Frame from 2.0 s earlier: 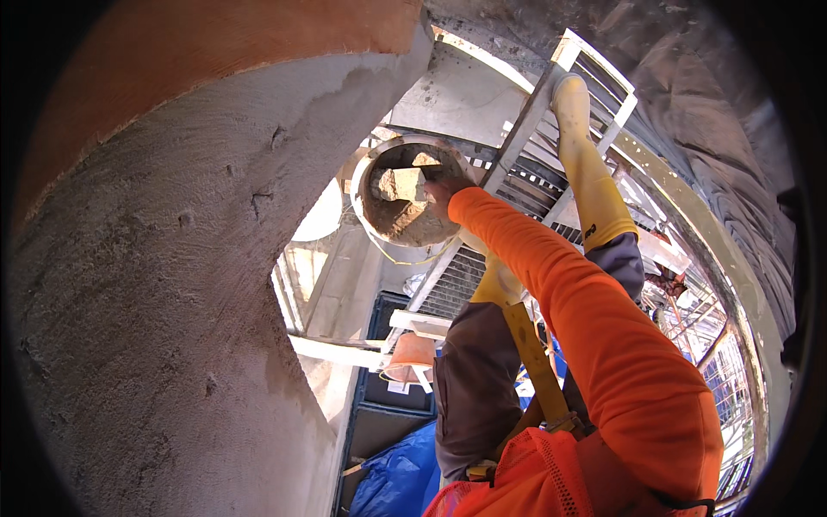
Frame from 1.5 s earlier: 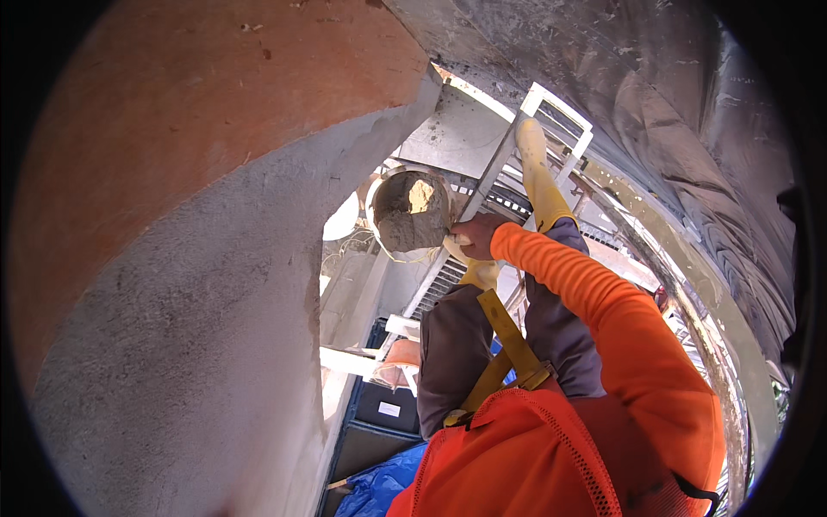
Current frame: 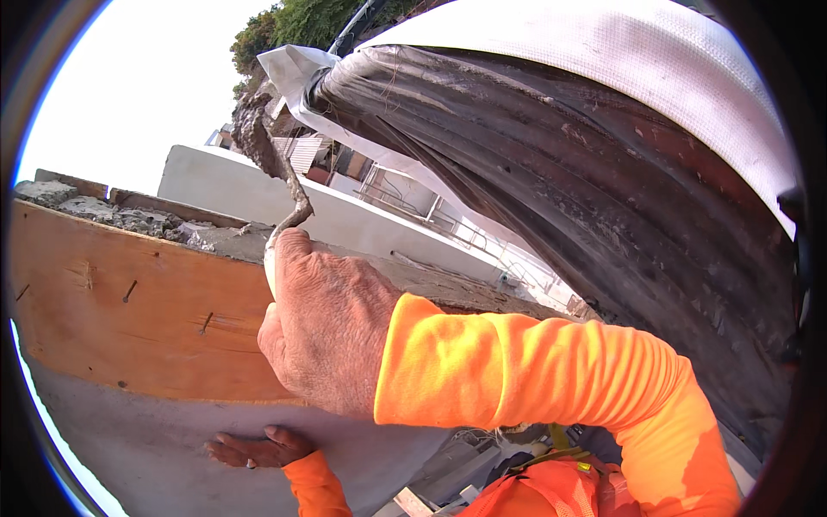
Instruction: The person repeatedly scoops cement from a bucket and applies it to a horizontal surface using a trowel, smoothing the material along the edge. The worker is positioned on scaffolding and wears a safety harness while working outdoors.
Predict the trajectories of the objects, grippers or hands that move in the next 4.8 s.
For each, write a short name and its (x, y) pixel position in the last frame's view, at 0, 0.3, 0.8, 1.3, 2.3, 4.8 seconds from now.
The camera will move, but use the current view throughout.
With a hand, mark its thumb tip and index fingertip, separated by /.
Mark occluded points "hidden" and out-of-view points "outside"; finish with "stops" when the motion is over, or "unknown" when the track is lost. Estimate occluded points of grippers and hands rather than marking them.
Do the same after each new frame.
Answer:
steel trowel with wooden handle: (282, 174) (239, 267) (329, 221) (264, 247) (268, 165) (532, 426)
left hand: (267, 428)/(217, 435) (265, 425)/(218, 434) (266, 428)/(220, 433) (269, 426)/(219, 435) (267, 430)/(218, 435) (325, 443)/(282, 444)
right hand: (294, 334)/(299, 285) (319, 399)/(291, 326) (368, 305)/(366, 276) (313, 349)/(319, 319) (310, 258)/(306, 216) (537, 448)/(542, 440)

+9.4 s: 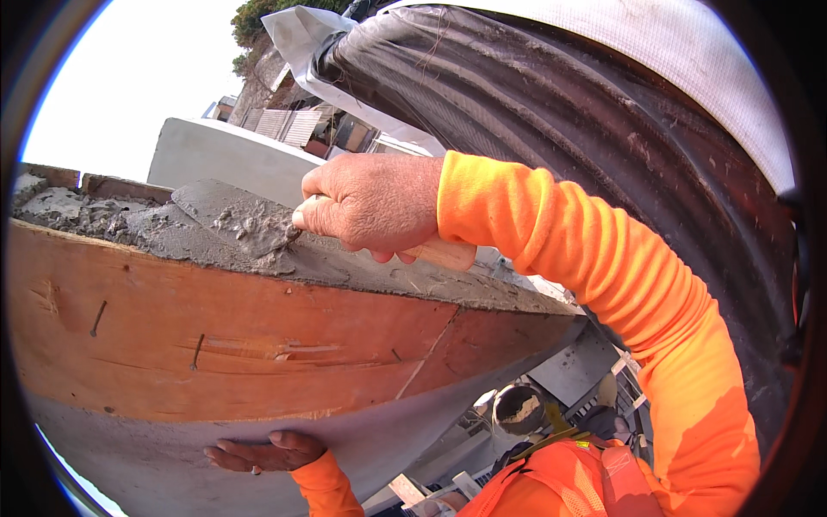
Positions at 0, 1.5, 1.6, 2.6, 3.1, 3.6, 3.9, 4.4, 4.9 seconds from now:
steel trowel with wooden handle: (278, 230) (440, 261) (438, 260) (652, 443) (621, 396) (524, 353) (512, 366) (499, 410) (648, 360)
left hand: (272, 437)/(220, 441) (269, 434)/(217, 439) (269, 434)/(217, 439) (283, 402)/(225, 405) (320, 434)/(280, 432) (311, 444)/(279, 447) (310, 450)/(280, 448) (310, 447)/(279, 448) (305, 461)/(271, 457)
right hand: (299, 227)/(329, 236) (433, 256)/(449, 269) (431, 255)/(448, 269) (650, 457)/(657, 451) (608, 414)/(612, 410) (516, 364)/(522, 360) (510, 378)/(515, 373) (517, 438)/(513, 422) (626, 393)/(633, 375)

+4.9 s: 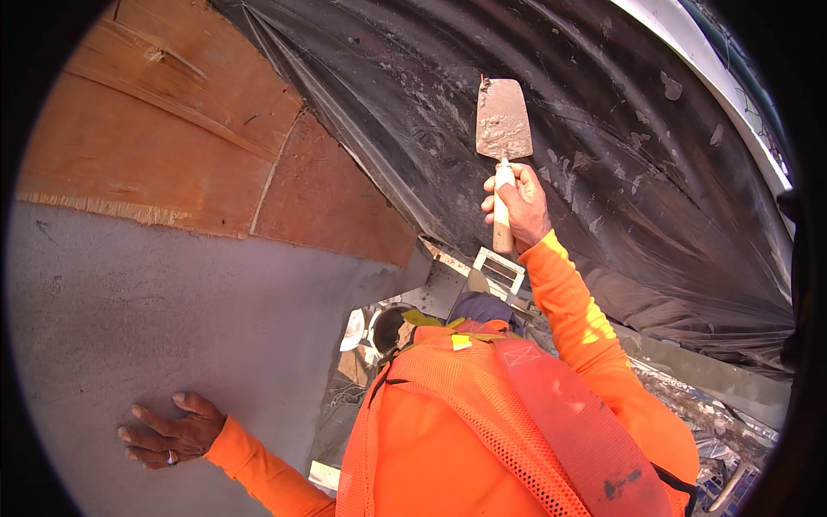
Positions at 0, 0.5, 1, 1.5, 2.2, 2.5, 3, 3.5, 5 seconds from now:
steel trowel with wooden handle: (503, 145) (439, 197) (387, 175) (397, 173) (434, 218) (544, 277) (509, 245) (555, 289) (539, 248)
right hand: (497, 180)/(496, 171) (444, 234)/(445, 225) (411, 216)/(407, 199) (422, 211)/(415, 192) (473, 249)/(465, 229) (550, 301)/(552, 289) (513, 270)/(516, 266) (546, 318)/(549, 316) (544, 272)/(547, 265)

